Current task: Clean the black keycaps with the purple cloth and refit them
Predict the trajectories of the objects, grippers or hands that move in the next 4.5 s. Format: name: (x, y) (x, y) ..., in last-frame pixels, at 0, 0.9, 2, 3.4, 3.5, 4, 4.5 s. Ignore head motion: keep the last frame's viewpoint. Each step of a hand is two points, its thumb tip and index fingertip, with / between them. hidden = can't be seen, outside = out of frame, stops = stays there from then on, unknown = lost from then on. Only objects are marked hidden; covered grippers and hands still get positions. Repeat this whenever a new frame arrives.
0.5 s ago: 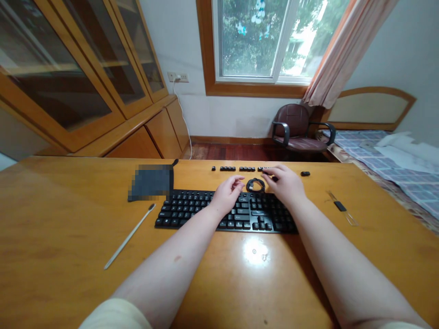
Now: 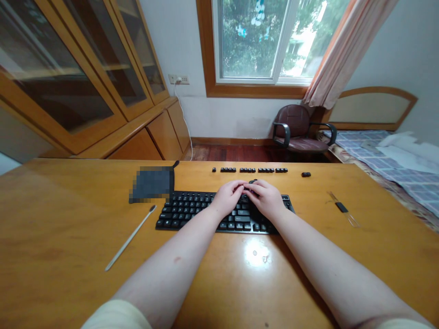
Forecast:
purple cloth: (276, 192) (253, 185) (248, 194) stops
right hand: (247, 192)/(243, 187) (256, 183)/(257, 173) (246, 190)/(244, 179) (249, 186)/(248, 180) (248, 186)/(247, 181) (247, 189)/(246, 183) (248, 189)/(248, 186)

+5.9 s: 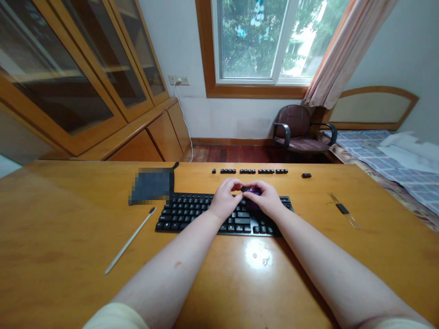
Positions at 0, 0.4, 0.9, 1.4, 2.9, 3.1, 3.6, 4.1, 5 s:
purple cloth: (252, 196) (276, 195) (307, 216) (303, 216) (303, 200) (303, 199) (301, 199) (287, 195) (256, 185)
black keycap: (244, 189) (274, 164) (278, 202) (278, 203) (278, 204) (278, 204) (278, 204) hidden hidden
black keycap: (305, 175) (305, 175) (305, 175) (305, 175) (304, 176) (304, 175) (298, 176) (257, 180) (245, 186)
right hand: (244, 194)/(245, 187) (275, 170)/(276, 165) (281, 204)/(278, 202) (280, 205)/(278, 204) (304, 179)/(307, 173) (304, 180)/(305, 175) (297, 179)/(298, 176) (260, 185)/(258, 178) (259, 183)/(256, 176)

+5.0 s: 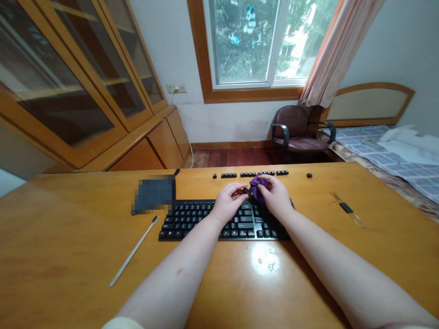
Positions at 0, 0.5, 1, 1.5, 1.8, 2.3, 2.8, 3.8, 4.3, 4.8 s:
purple cloth: (257, 188) (250, 192) (250, 197) (251, 197) (253, 195) (252, 197) (251, 198) (252, 200) (258, 199) (257, 201)
right hand: (260, 186)/(257, 179) (252, 190)/(249, 183) (251, 196)/(248, 192) (251, 193)/(249, 193) (253, 191)/(250, 189) (251, 192)/(249, 190) (250, 197)/(249, 193) (248, 195)/(251, 195) (259, 191)/(257, 191) (248, 196)/(249, 191)

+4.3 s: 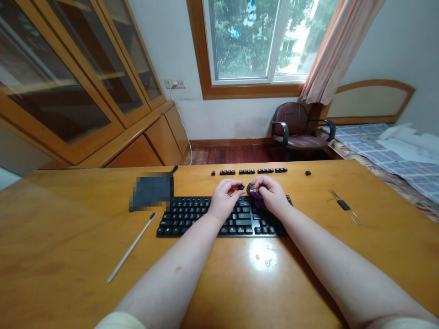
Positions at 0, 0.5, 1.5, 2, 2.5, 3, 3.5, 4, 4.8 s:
purple cloth: (257, 196) (255, 198) (318, 212) (311, 218) (309, 216) (307, 205) hidden hidden hidden
black keycap: (241, 187) (246, 190) (286, 199) (284, 202) (284, 202) (284, 202) hidden hidden hidden
black keycap: (308, 173) (308, 173) (308, 173) (308, 173) (308, 173) (307, 173) (270, 167) (247, 190) (247, 191)
right hand: (257, 188)/(255, 188) (247, 193)/(247, 189) (291, 200)/(287, 198) (289, 206)/(285, 202) (285, 201)/(290, 197) (306, 175)/(309, 170) (270, 175)/(270, 163) (247, 195)/(242, 184) (253, 191)/(250, 189)

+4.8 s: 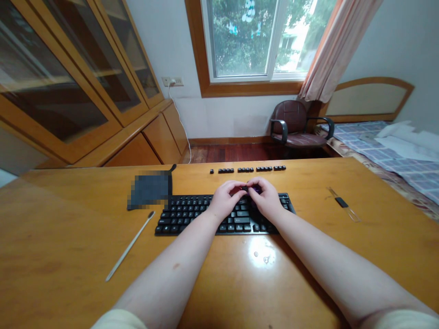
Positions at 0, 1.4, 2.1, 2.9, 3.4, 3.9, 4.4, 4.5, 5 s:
purple cloth: hidden (247, 192) (251, 191) (248, 191) (248, 192) (248, 194) (256, 191) stops
right hand: (252, 189)/(249, 187) (246, 192)/(243, 181) (247, 189)/(247, 187) (246, 188)/(245, 183) (249, 187)/(247, 186) (245, 190)/(247, 188) (258, 185)/(256, 181) (254, 188)/(250, 182) (245, 192)/(244, 187)

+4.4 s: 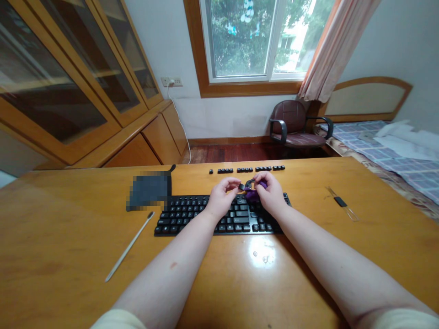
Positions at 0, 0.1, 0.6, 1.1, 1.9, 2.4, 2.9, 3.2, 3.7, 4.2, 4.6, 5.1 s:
purple cloth: (255, 191) (256, 192) (254, 191) (255, 192) (302, 183) (314, 214) (314, 214) (314, 214) (313, 214) (315, 212) hidden hidden
black keycap: (241, 187) (242, 187) (243, 189) (243, 189) (291, 162) (287, 198) stops
right hand: (256, 185)/(255, 181) (253, 188)/(249, 182) (244, 192)/(243, 187) (246, 193)/(242, 186) (289, 168)/(290, 162) (291, 201)/(287, 198) (291, 202)/(288, 198) (291, 201)/(288, 198) (289, 200)/(289, 198) (288, 187)/(291, 187) (288, 171)/(289, 160) (284, 172)/(283, 166)

